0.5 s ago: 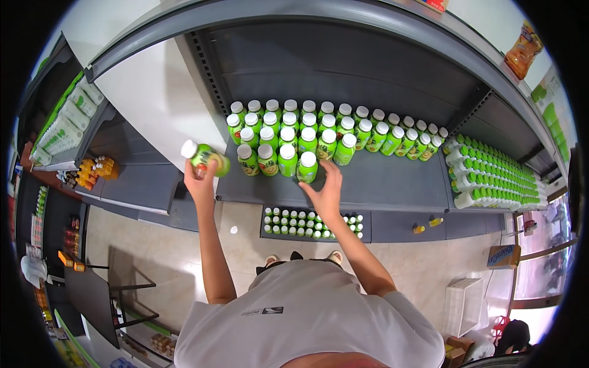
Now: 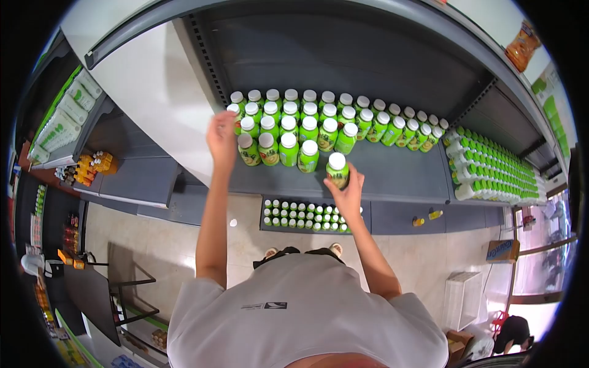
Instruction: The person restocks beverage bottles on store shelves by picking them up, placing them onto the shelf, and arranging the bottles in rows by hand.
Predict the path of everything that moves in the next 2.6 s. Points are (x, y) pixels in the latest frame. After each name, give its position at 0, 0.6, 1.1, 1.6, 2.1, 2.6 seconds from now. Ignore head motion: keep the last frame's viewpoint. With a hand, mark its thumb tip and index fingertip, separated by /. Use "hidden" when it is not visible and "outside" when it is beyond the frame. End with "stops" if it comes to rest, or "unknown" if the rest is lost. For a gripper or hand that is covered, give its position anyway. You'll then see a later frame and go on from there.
green drink bottle with white cap: (338, 171) (330, 157) stops
green drink bottle with white cap: (236, 118) (216, 117) (364, 154) (349, 158) stops
left hand: (241, 126)/(236, 116) (231, 123)/(211, 114) (358, 166)/(362, 141) (302, 144)/(303, 129) (236, 109)/(234, 93) (242, 104)/(236, 95)
right hand: (325, 183)/(344, 163) (338, 170)/(348, 150) (359, 157)/(370, 145) (348, 164)/(358, 149) (241, 160)/(244, 152) (291, 176)/(293, 172)

